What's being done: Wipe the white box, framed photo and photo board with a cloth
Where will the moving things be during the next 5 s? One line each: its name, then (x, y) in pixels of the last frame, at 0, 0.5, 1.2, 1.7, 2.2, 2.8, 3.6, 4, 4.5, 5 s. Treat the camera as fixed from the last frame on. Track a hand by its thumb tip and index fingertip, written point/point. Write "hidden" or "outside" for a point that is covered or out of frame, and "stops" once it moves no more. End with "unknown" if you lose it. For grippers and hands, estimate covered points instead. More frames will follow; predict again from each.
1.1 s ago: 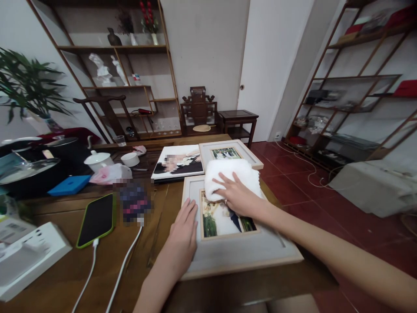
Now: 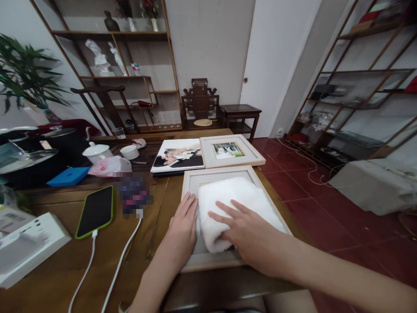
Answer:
white fluffy cloth: (236, 210) (274, 204) (265, 209) (248, 197) (233, 184) (245, 181) (226, 225) (230, 190) (205, 175) (225, 175)
left hand: (194, 215)/(201, 200) (194, 215)/(202, 201) (193, 216)/(203, 202) (192, 217)/(201, 201) (193, 217)/(202, 201) (194, 215)/(200, 201) (187, 209)/(190, 190) (191, 211)/(197, 194) (191, 215)/(209, 208) (188, 216)/(205, 202)
right hand: (231, 240)/(218, 236) (276, 233)/(256, 232) (268, 238)/(243, 237) (253, 219)/(231, 218) (230, 202)/(215, 202) (247, 190)/(230, 189) (217, 264)/(212, 258) (252, 207)/(227, 212) (204, 187)/(195, 186) (226, 184)/(212, 187)

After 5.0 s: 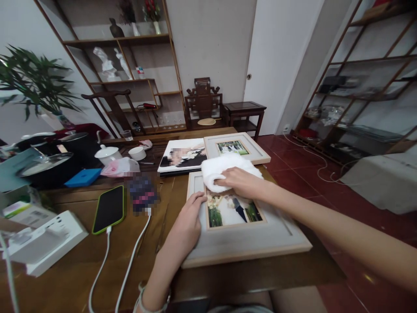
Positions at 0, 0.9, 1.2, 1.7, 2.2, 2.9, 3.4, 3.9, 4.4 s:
white fluffy cloth: (230, 173) (275, 206) (261, 168) (285, 213) (261, 175) (244, 229) (292, 221) (272, 221) (235, 225)
left hand: (194, 213)/(210, 200) (207, 210)/(210, 195) (206, 209)/(209, 195) (206, 209)/(209, 196) (206, 208)/(209, 196) (201, 210)/(209, 197) (197, 215)/(209, 196) (199, 212)/(209, 196) (203, 203)/(203, 188)
right hand: (231, 182)/(217, 185) (293, 227)/(258, 224) (269, 182)/(246, 179) (296, 234)/(261, 230) (262, 189)/(245, 184) (235, 268)/(222, 258) (300, 253)/(276, 256) (270, 257)/(251, 252) (220, 263)/(211, 254)

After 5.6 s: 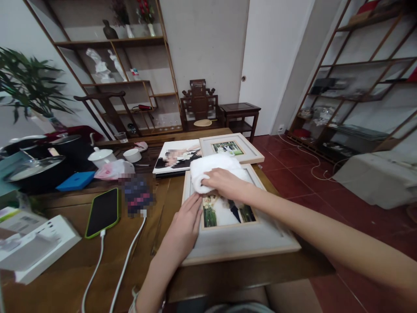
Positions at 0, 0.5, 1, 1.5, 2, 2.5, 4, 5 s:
white fluffy cloth: (218, 173) (263, 141) (245, 174) (258, 173) (275, 205) (253, 174) (252, 194) (250, 202)
right hand: (212, 185)/(207, 189) (273, 156)/(257, 154) (252, 191)/(235, 186) (262, 186)/(246, 181) (279, 227)/(260, 224) (259, 186)/(245, 184) (251, 215)/(234, 206) (249, 229)/(230, 220)

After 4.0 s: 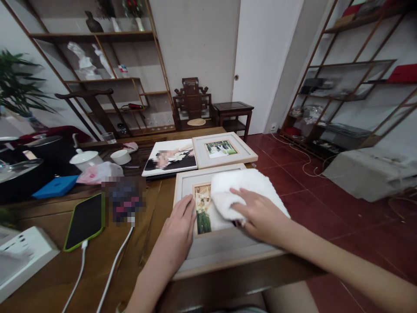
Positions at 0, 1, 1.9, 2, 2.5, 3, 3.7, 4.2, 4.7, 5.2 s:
white fluffy cloth: (246, 195) (245, 203) (239, 231) (236, 197) (233, 188) (236, 213) (242, 234) (233, 187) (210, 191) (264, 227)
left hand: (194, 215)/(198, 200) (194, 215)/(198, 200) (193, 215)/(198, 199) (194, 216)/(199, 199) (194, 216)/(198, 200) (193, 215)/(198, 201) (193, 215)/(198, 201) (194, 216)/(197, 200) (182, 215)/(180, 188) (183, 215)/(189, 193)
right hand: (245, 217)/(228, 208) (244, 232)/(224, 223) (239, 266)/(215, 256) (235, 222)/(216, 215) (232, 207)/(217, 205) (235, 239)/(215, 232) (233, 274)/(218, 266) (233, 206)/(214, 200) (202, 216)/(193, 213) (254, 272)/(239, 264)

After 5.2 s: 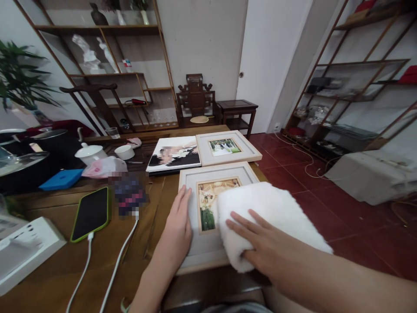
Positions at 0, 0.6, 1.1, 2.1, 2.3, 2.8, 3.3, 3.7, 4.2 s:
white fluffy cloth: (267, 225) (223, 149) (223, 166) (260, 174) (263, 178) (305, 249) (310, 250) (238, 251) (276, 249)
left hand: (187, 211)/(193, 190) (196, 211)/(200, 197) stops
right hand: (256, 269)/(241, 260) (226, 165)/(213, 166) (224, 175)/(211, 177) (273, 190)/(254, 189) (276, 195)/(257, 194) (276, 274)/(280, 281) (267, 276)/(278, 280) (201, 293)/(204, 261) (241, 280)/(247, 273)

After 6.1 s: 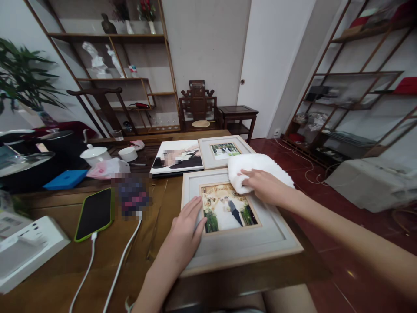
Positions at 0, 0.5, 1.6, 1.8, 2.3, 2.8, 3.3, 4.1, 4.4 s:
white fluffy cloth: (257, 174) (258, 174) (267, 227) (256, 204) (247, 192) (251, 193) (250, 226) (233, 203) (252, 223)
left hand: (203, 218)/(204, 202) (201, 214)/(202, 201) (199, 214)/(205, 202) (199, 214)/(205, 202) (199, 215)/(204, 201) (199, 215)/(205, 202) (198, 215)/(204, 202) (194, 212)/(199, 200) (196, 217)/(205, 205)
right hand: (258, 184)/(248, 191) (259, 185)/(246, 184) (285, 250)/(250, 249) (275, 239)/(240, 230) (249, 212)/(231, 210) (246, 213)/(230, 206) (245, 254)/(228, 250) (223, 233)/(210, 225) (253, 255)/(229, 244)

